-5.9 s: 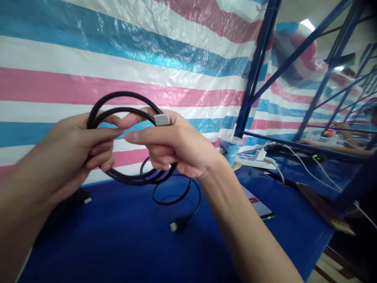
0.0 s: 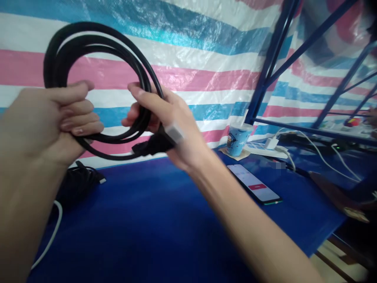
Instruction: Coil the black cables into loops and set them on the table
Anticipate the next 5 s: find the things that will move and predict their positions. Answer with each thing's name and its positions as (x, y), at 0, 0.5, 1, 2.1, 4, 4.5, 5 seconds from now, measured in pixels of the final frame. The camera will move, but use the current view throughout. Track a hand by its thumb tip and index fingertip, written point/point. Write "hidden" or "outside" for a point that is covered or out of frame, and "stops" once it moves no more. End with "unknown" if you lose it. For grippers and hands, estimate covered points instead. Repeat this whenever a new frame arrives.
black HDMI cable: (103, 90) (110, 87) (114, 85) (131, 162) (139, 186) (166, 186) (155, 189)

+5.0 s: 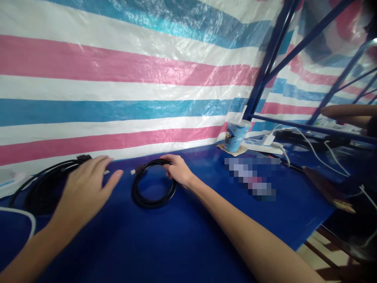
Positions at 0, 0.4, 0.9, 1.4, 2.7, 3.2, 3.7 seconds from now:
black HDMI cable: (154, 184) (146, 179) (143, 184) (148, 213) hidden (51, 177) (51, 177)
left hand: (120, 172)/(114, 161) (130, 175)/(115, 168) (131, 180)/(132, 179) (141, 193)/(144, 189) unknown
right hand: (160, 164)/(158, 160) (160, 160)/(154, 148) (154, 163)/(151, 152) (146, 186)/(131, 178) (156, 174)/(158, 173) (152, 173)/(155, 173) (127, 183)/(121, 170)

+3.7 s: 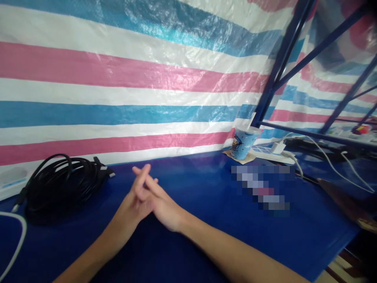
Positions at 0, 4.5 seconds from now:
left hand: (156, 194)/(154, 172) (84, 72)/(102, 83)
right hand: (134, 189)/(129, 175) (111, 161)/(124, 144)

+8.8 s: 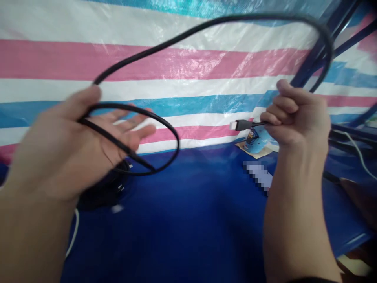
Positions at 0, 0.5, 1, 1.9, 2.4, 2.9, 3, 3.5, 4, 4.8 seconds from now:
black HDMI cable: (159, 110) (207, 174) (193, 169) (182, 167) (156, 147) (165, 141) (167, 160) (158, 147) (131, 124) (146, 129)
right hand: (280, 91)/(278, 95) (330, 83)/(323, 81) (222, 90)/(203, 90) (181, 107)/(166, 128) (173, 120)/(159, 84) (170, 124)/(165, 128) (173, 130)/(168, 134) (166, 124)/(164, 127) (149, 120)/(145, 114) (160, 111)/(154, 112)

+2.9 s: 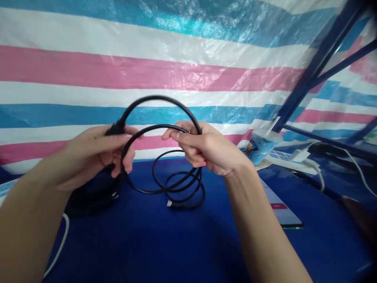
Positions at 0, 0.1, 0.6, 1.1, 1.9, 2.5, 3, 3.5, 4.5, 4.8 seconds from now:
black HDMI cable: (162, 153) (162, 174) (154, 160) (130, 135) (144, 140) (155, 168) (154, 164) (160, 175) (152, 145) (158, 174)
left hand: (124, 134)/(136, 138) (130, 154)/(139, 165) (135, 131)/(123, 141) (108, 121)/(101, 142) (115, 110)/(103, 138) (157, 154)/(147, 166) (150, 143)/(136, 143) (161, 156)/(152, 153) (142, 132)/(125, 146) (164, 153)/(148, 165)
right hand: (168, 138)/(163, 141) (170, 143)/(166, 146) (163, 138)/(162, 141) (146, 133)/(144, 126) (159, 123)/(154, 124) (166, 142)/(150, 136) (162, 141)/(147, 142) (159, 155)/(153, 154) (163, 136)/(159, 134) (159, 161)/(170, 166)

